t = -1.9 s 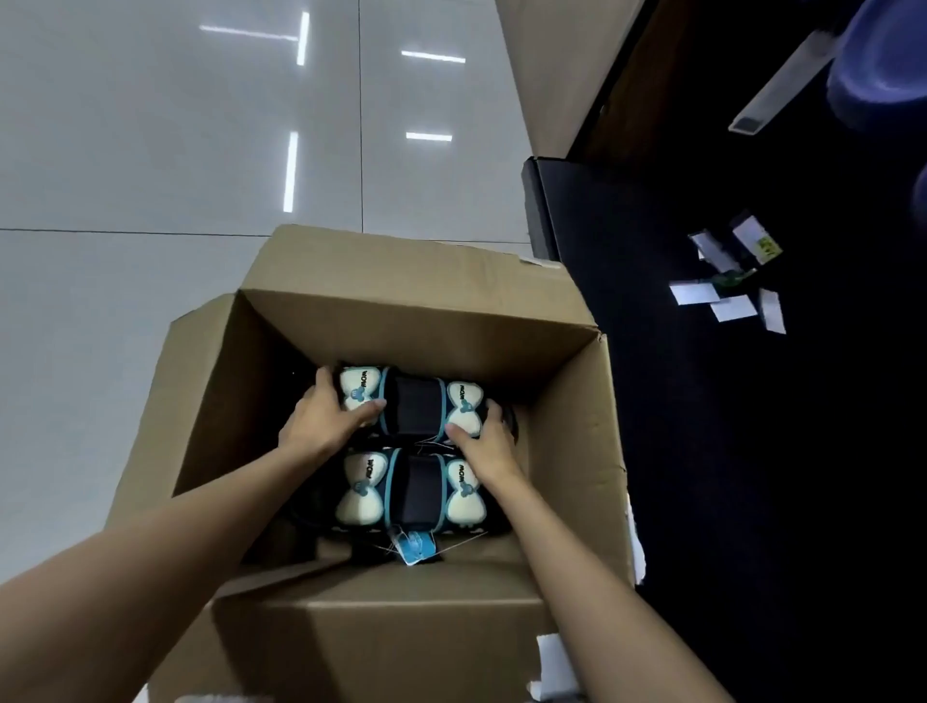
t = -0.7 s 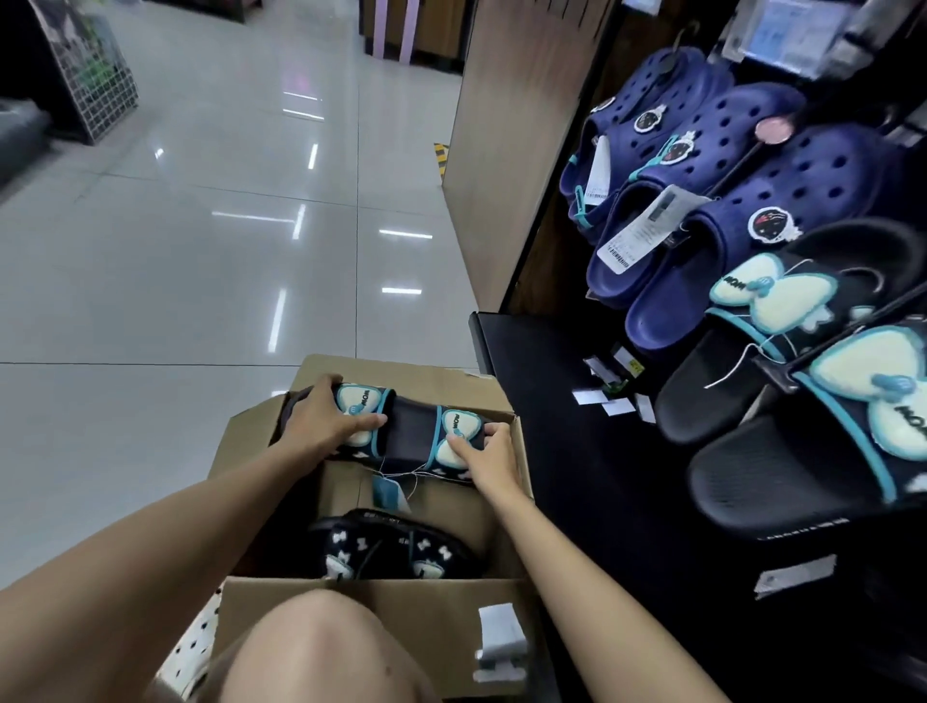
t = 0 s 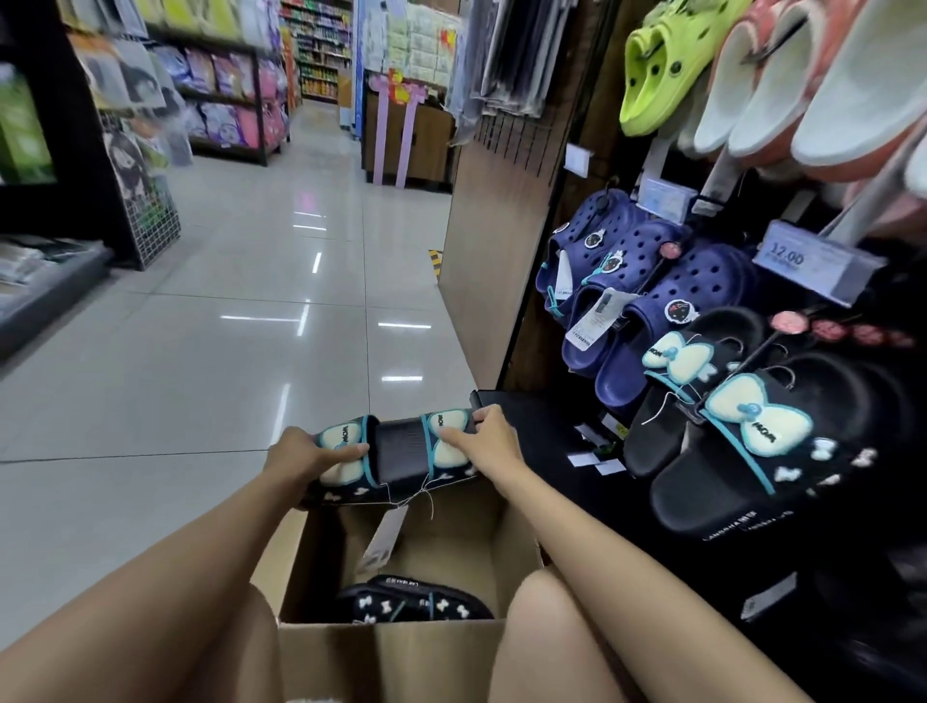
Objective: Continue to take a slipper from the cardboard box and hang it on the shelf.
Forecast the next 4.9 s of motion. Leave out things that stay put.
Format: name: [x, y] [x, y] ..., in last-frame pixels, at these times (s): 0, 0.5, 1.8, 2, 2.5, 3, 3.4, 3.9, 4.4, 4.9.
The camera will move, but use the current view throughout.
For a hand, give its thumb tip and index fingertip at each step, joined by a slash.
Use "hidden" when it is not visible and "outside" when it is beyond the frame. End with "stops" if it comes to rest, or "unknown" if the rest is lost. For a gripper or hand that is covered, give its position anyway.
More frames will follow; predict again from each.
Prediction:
pair of black slippers with white bows: [397, 454] [406, 459] [406, 455] [405, 456] [401, 441] [391, 461] [382, 473] [383, 509] [406, 502] [416, 507]
left hand: [374, 453]/[335, 470] [400, 445]/[333, 422] [372, 434]/[332, 402] [371, 440]/[336, 405] [365, 391]/[305, 372] [390, 405]/[342, 376] [385, 423]/[373, 377] [394, 461]/[400, 460] [420, 458]/[415, 432] [428, 480]/[416, 432]
right hand: [432, 430]/[468, 419] [432, 447]/[504, 428] [468, 455]/[511, 421] [462, 459]/[496, 422] [435, 485]/[446, 440] [405, 531]/[386, 486] [407, 521]/[377, 487] [428, 492]/[419, 478] [424, 486]/[429, 464] [428, 489]/[413, 434]

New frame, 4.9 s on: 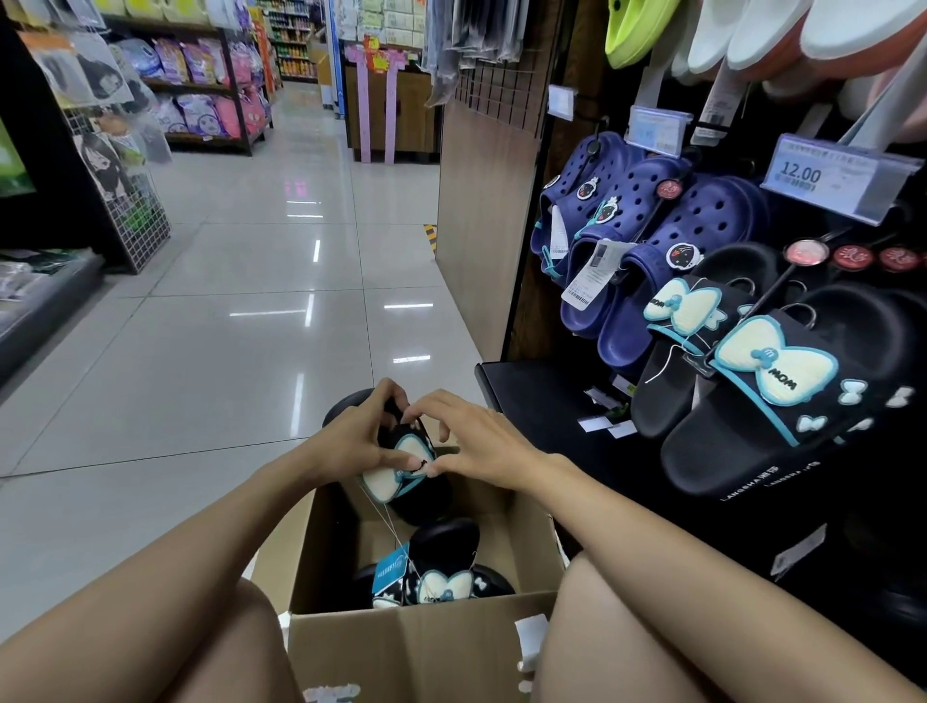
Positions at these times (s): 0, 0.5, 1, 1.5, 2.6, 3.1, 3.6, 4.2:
pair of black slippers with white bows: [411, 490] [423, 483] [446, 455] [488, 450] [488, 502] [476, 475] [470, 470] [496, 473]
left hand: [421, 461]/[406, 413] [437, 448]/[416, 400] [383, 371]/[379, 377] [436, 469]/[440, 458] [460, 504]/[447, 483] [457, 442]/[444, 431] [471, 445]/[483, 406] [517, 446]/[507, 432]
right hand: [423, 470]/[403, 415] [429, 469]/[420, 405] [459, 441]/[461, 388] [504, 444]/[515, 392] [519, 491]/[531, 440] [515, 479]/[535, 422] [502, 474]/[524, 412] [531, 492]/[549, 438]

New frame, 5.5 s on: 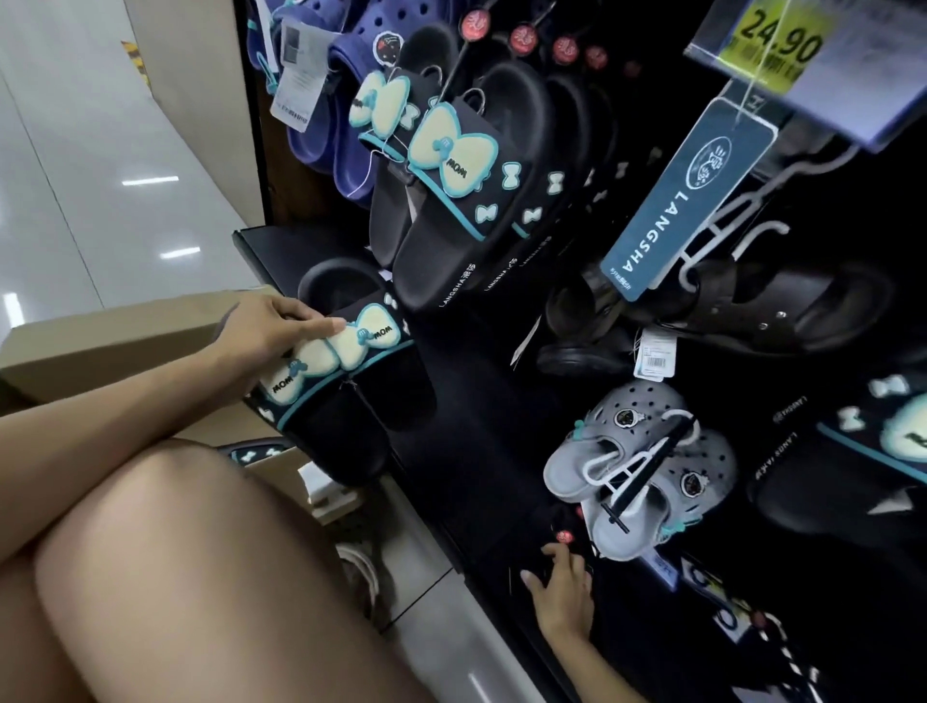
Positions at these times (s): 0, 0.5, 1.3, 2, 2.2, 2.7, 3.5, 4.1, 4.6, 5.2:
pair of black slippers with white bows: [340, 370] [336, 375] [331, 377] [330, 377] [326, 379] [312, 363] [173, 300] [80, 306] [103, 303] [123, 299]
black plastic hanger with red label: [558, 562] [547, 552] [512, 521] [504, 519] [503, 519] [484, 480] [287, 353] [83, 268] [117, 291] [131, 265]
left hand: [352, 324]/[331, 331] [353, 329]/[337, 336] [347, 330]/[330, 339] [351, 338]/[332, 346] [346, 340]/[327, 346] [329, 318]/[311, 328] [159, 229]/[156, 247] [19, 212]/[34, 238] [43, 219]/[51, 239] [76, 231]/[88, 242]
right hand: [523, 575]/[541, 552] [497, 586]/[513, 552] [486, 549]/[483, 526] [494, 516]/[508, 511] [496, 508]/[505, 514] [475, 471]/[484, 472] [277, 343]/[300, 347] [73, 254]/[97, 254] [117, 272]/[138, 277] [123, 253]/[150, 259]

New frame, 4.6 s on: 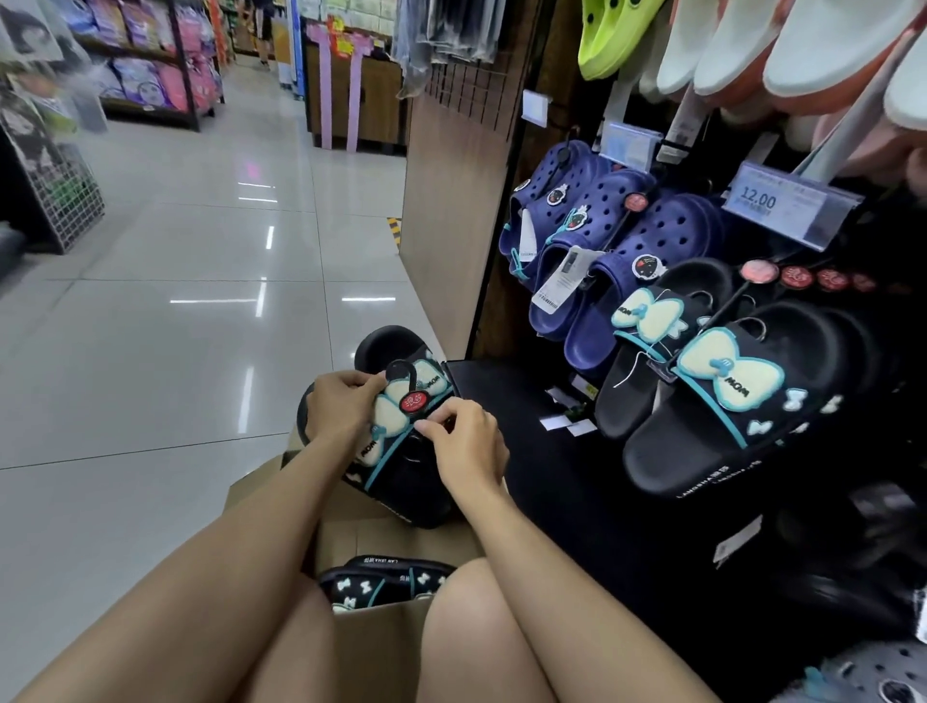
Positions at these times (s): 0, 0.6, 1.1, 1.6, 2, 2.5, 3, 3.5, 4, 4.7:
pair of black slippers with white bows: [398, 432] [414, 433] [389, 455] [413, 444] [404, 447] [389, 465] [397, 488] [407, 484] [406, 471] [420, 463]
black plastic hanger with red label: [422, 431] [436, 413] [400, 437] [427, 401] [421, 415] [408, 441] [406, 460] [396, 427] [392, 432] [402, 442]
left hand: [385, 369]/[384, 382] [403, 380]/[406, 388] [371, 417]/[377, 412] [451, 375]/[430, 403] [437, 382]/[403, 413] [435, 403]/[393, 424] [434, 426]/[407, 420] [409, 390]/[385, 392] [389, 380]/[365, 396] [419, 415]/[401, 419]
right hand: [421, 415]/[431, 420] [430, 402]/[443, 408] [397, 423]/[409, 420] [434, 395]/[440, 396] [426, 404]/[429, 403] [434, 420]/[431, 418] [438, 450]/[448, 464] [451, 443]/[447, 462] [458, 423]/[457, 435] [484, 392]/[480, 405]

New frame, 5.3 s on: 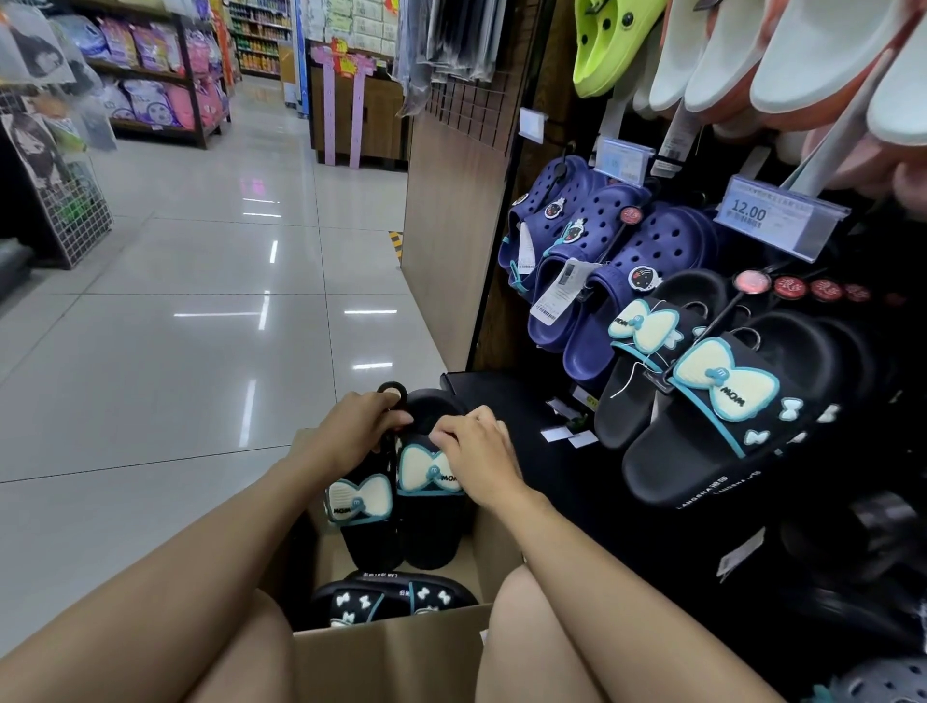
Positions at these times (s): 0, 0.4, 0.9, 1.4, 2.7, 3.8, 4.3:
pair of black slippers with white bows: [395, 486] [388, 483] [383, 469] [422, 447] outside outside outside
black plastic hanger with red label: [392, 442] [384, 434] [395, 420] [452, 413] outside hidden hidden
left hand: [408, 415]/[388, 428] [398, 400]/[381, 422] [401, 396]/[406, 406] [463, 391]/[465, 395] [894, 674]/[868, 660] outside outside
right hand: [440, 427]/[432, 438] [423, 447]/[416, 453] [410, 431]/[413, 422] [448, 421]/[453, 418] outside unknown

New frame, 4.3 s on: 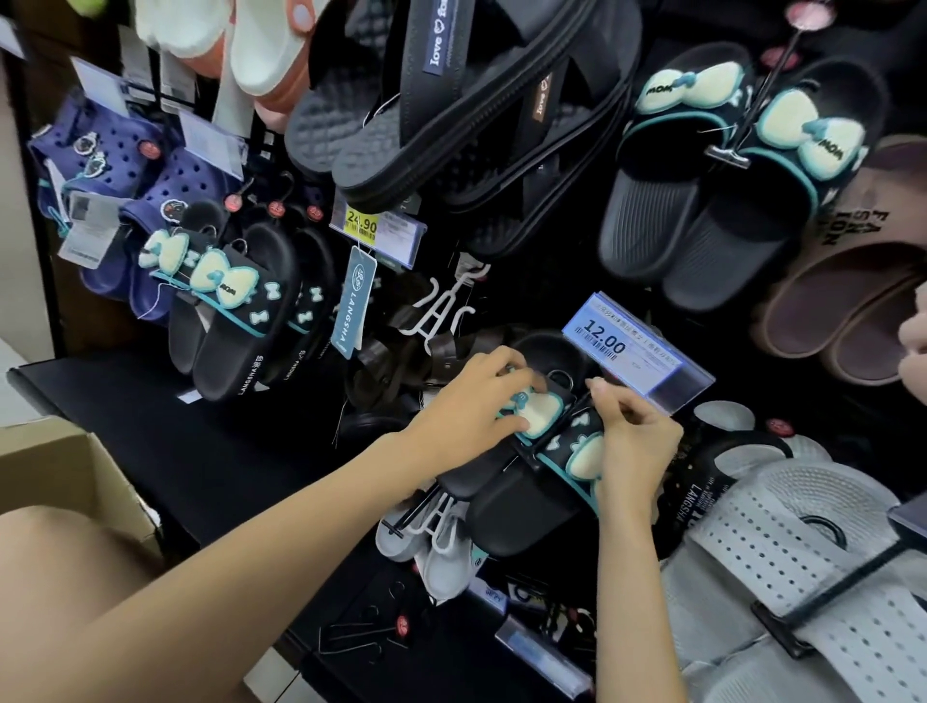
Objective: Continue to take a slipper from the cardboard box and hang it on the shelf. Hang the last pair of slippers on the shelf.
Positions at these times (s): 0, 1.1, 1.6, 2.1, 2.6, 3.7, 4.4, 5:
pair of black slippers with white bows: [539, 446] [537, 447] [541, 452] [537, 468] [537, 468] hidden hidden hidden
left hand: [526, 423]/[542, 384] [519, 432]/[537, 397] [488, 441]/[523, 406] [314, 448]/[339, 434] [55, 454]/[89, 441] outside outside outside
right hand: [594, 382]/[593, 387] [579, 399]/[584, 396] [569, 420]/[587, 402] [369, 451]/[368, 432] [152, 457]/[147, 442] [18, 597]/[34, 583] [26, 600]/[66, 587] [7, 566]/[44, 545]

